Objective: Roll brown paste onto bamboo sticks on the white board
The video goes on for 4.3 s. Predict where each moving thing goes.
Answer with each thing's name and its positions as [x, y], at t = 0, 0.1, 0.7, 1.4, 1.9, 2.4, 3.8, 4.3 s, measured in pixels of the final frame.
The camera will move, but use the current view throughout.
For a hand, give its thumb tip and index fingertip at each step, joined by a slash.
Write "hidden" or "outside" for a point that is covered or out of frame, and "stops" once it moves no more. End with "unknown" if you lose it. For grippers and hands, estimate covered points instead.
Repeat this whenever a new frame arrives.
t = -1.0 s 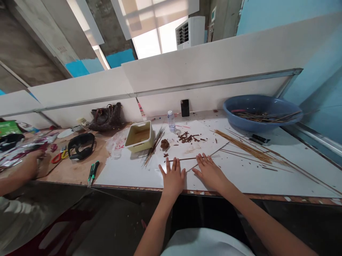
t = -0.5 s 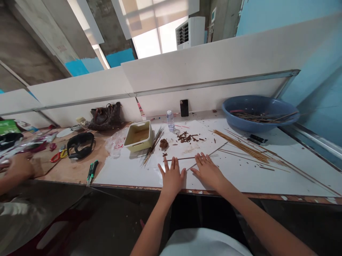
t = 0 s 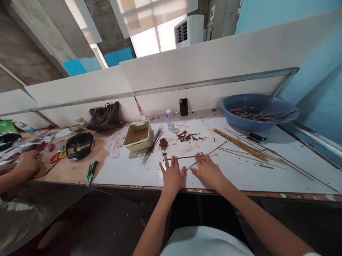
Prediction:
left hand: [183, 164]/[176, 155] [183, 162]/[176, 153] [180, 160]/[176, 152] [178, 162]/[176, 153] [179, 160]/[175, 152] [179, 159]/[175, 151] [187, 163]/[185, 153] [186, 163]/[184, 154]
right hand: [190, 165]/[195, 153] [190, 162]/[195, 151] [191, 161]/[194, 150] [190, 163]/[195, 151] [191, 160]/[195, 150] [191, 159]/[196, 149] [184, 164]/[187, 153] [184, 163]/[187, 153]

